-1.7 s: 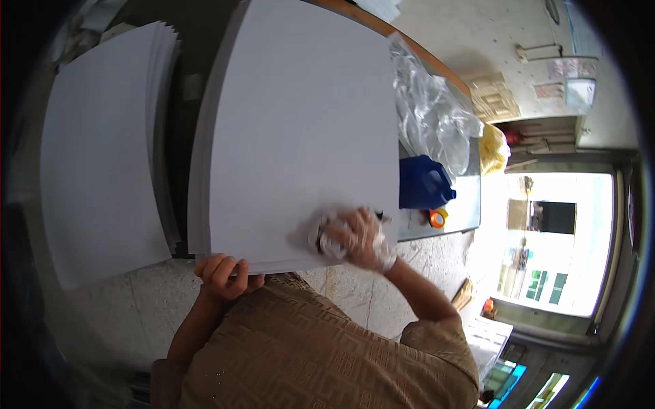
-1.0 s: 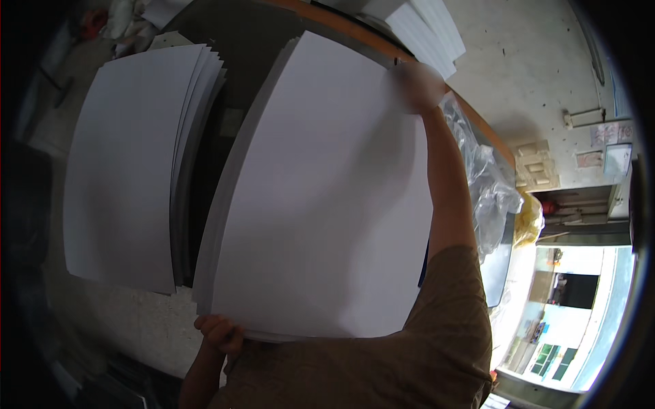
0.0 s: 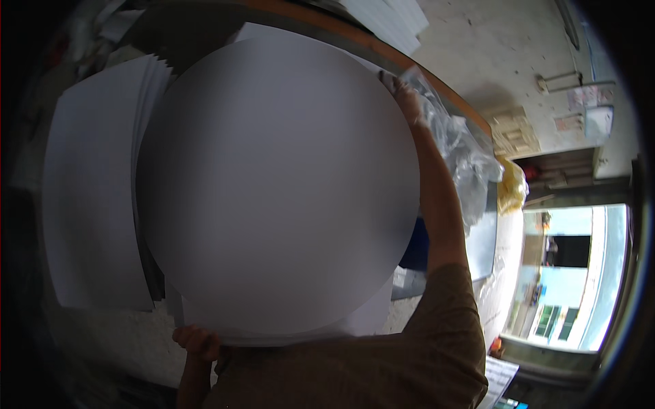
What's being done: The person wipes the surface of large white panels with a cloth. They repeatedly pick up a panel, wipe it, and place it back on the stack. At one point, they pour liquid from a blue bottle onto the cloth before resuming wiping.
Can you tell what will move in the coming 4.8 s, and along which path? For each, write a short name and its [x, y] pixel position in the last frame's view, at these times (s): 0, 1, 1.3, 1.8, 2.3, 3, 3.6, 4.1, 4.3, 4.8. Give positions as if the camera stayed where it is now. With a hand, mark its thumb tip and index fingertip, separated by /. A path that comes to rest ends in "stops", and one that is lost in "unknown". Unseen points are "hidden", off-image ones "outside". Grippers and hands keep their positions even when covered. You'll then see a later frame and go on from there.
crumpled white cloth with red trim: [392, 85] [394, 331] [395, 297] [384, 290] [387, 286] [387, 305] [407, 328] [397, 340] [403, 335] [400, 339]
large white panel: [287, 184] [287, 184] [301, 185] [300, 192] [324, 168] [59, 227] [92, 188] [123, 301] stops
left hand: [222, 338]/[216, 338] [210, 320]/[196, 304] [196, 304]/[191, 284] [260, 332]/[249, 297] [314, 277]/[306, 260] [83, 301]/[79, 286] [82, 276]/[88, 283] [218, 308]/[212, 287] [377, 308]/[392, 294] [430, 220]/[447, 213]
right hand: [384, 105]/[380, 79] [381, 334]/[396, 322] [385, 301]/[403, 287] [375, 295]/[393, 279] [384, 292]/[394, 274] [379, 310]/[392, 292] [436, 328]/[428, 310] [414, 337]/[411, 327] [413, 332]/[412, 323] [410, 340]/[409, 327]

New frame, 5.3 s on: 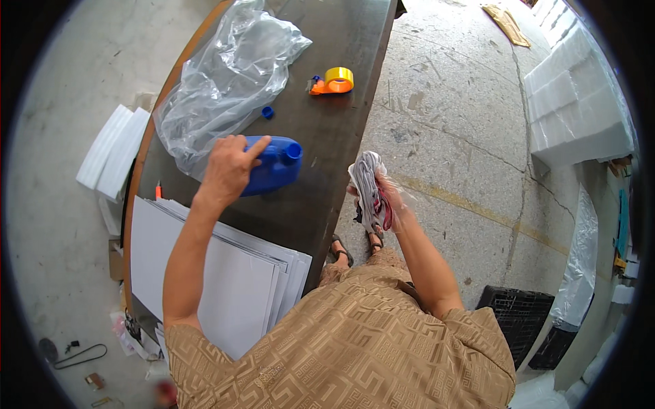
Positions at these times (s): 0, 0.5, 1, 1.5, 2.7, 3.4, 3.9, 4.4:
blue plastic bottle: [263, 166] [299, 167] [313, 167] [317, 167] stops
left hand: [258, 160]/[269, 139] [331, 164]/[341, 155] [356, 173]/[361, 164] [366, 178]/[365, 175] [368, 184]/[365, 182] stops
right hand: [380, 167]/[358, 169] [380, 174]/[360, 174] [382, 177]/[366, 175] [379, 180]/[365, 173] [378, 183]/[367, 175] [378, 182]/[366, 174] [379, 181]/[366, 175] [379, 183]/[363, 184]

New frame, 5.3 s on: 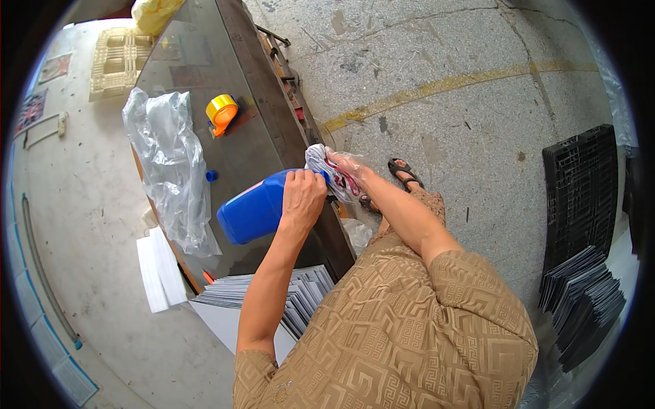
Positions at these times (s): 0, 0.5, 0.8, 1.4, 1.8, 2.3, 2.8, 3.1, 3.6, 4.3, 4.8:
crumpled white cloth with red trim: [330, 170] [330, 170] [329, 169] [329, 169] [331, 168] [334, 177] [334, 178] [336, 177] [336, 174] [203, 134] [127, 255]
blue plastic bottle: [264, 206] [266, 204] [267, 204] [268, 205] [264, 206] [256, 210] [256, 210] [256, 209] [256, 210] [216, 229] [211, 244]
left hand: [316, 185]/[314, 184] [320, 186]/[318, 186] [321, 186]/[320, 186] [325, 185]/[323, 185] [315, 184]/[309, 179] [299, 181]/[293, 174] [298, 179]/[294, 173] [300, 176]/[299, 176] [297, 181]/[293, 176] [199, 242]/[190, 240] [212, 271]/[194, 271]
right hand: [327, 149]/[315, 162] [327, 151]/[312, 161] [327, 150]/[310, 158] [328, 149]/[312, 160] [324, 148]/[313, 161] [326, 156]/[317, 173] [326, 156]/[319, 175] [328, 155]/[319, 172] [328, 153]/[318, 165] [184, 108]/[178, 134] [62, 256]/[79, 288]

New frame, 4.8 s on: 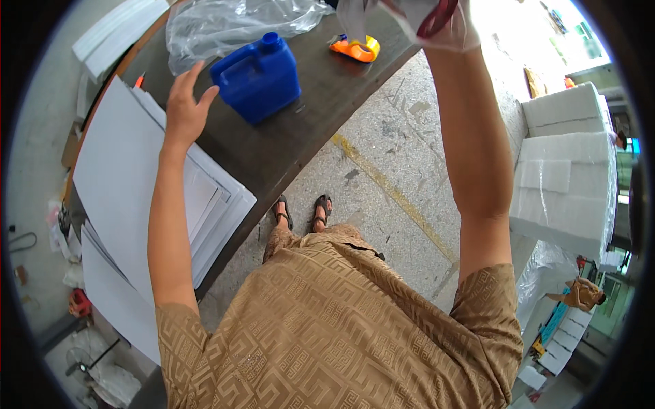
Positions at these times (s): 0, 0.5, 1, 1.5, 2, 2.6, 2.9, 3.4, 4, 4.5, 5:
crumpled white cloth with red trim: [394, 14] [342, 54] [127, 125] [93, 128] [120, 156] [156, 281] [137, 248] [80, 154] [187, 239] [106, 95] [214, 210]
left hand: [211, 87]/[202, 64] [144, 257]/[129, 248] [170, 267]/[153, 262] [168, 270]/[154, 264] [175, 296]/[163, 296] [182, 285]/[171, 285] [183, 282]/[175, 284] [198, 295]/[194, 298] [185, 289]/[178, 293] [200, 301]/[195, 307] [194, 297]/[184, 299]
right hand: outside outside [121, 79]/[100, 109] [77, 130]/[90, 108] [103, 150]/[116, 158] [166, 281]/[145, 286] [146, 248]/[128, 255] [82, 160]/[76, 152] [196, 239]/[176, 247] [106, 103]/[101, 94] [224, 208]/[197, 216]

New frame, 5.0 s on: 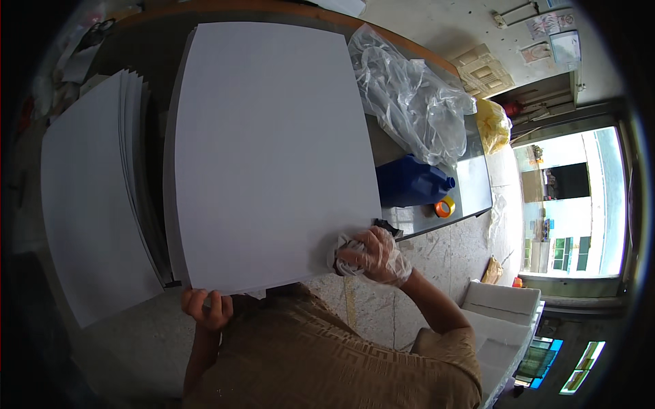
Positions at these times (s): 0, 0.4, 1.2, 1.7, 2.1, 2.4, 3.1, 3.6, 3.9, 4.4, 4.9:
crumpled white cloth with red trim: [353, 254] [347, 46] [282, 271] [244, 210] [238, 170] [331, 224] [214, 135] [226, 53] [295, 214] [370, 183] [368, 179]
left hand: [220, 295]/[216, 294] [223, 300]/[220, 303] [226, 288]/[222, 288] [220, 286]/[217, 286] [211, 284]/[209, 287] [207, 285]/[203, 282] [203, 285]/[187, 277] [217, 281]/[189, 273] [209, 284]/[182, 280] [193, 288]/[181, 279] [193, 277]/[180, 260]
right hand: [352, 256]/[340, 247] [343, 60]/[336, 43] [287, 273]/[258, 259] [254, 235]/[231, 198] [257, 185]/[243, 157] [326, 234]/[324, 206] [224, 142]/[213, 114] [241, 50]/[241, 38] [308, 224]/[291, 201] [363, 190]/[373, 160] [360, 188]/[371, 157]

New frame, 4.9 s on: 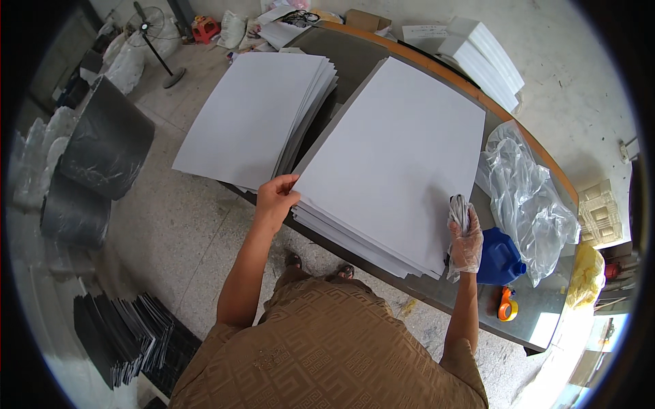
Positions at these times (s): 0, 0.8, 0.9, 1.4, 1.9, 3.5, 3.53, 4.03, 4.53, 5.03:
crumpled white cloth with red trim: [458, 220] [455, 219] [456, 220] [465, 223] [474, 222] [410, 195] [405, 194] [378, 189] [365, 189] [382, 147]
large white panel: [397, 158] [397, 155] [399, 156] [404, 153] [404, 150] [243, 115] stops
left hand: [298, 193]/[300, 178] [299, 185]/[298, 167] [299, 183]/[299, 168] [310, 183]/[301, 172] [367, 202]/[369, 178] [320, 213]/[321, 195] [320, 217]/[322, 201] [325, 227]/[329, 218] [336, 240]/[343, 231] [338, 243]/[347, 237]
right hand: [450, 220]/[469, 206] [448, 220]/[467, 207] [449, 220]/[467, 207] [474, 213]/[468, 208] [492, 212]/[483, 204] [416, 176]/[408, 174] [409, 174]/[403, 173] [376, 176]/[379, 169] [366, 208]/[360, 176] [382, 156]/[373, 134]

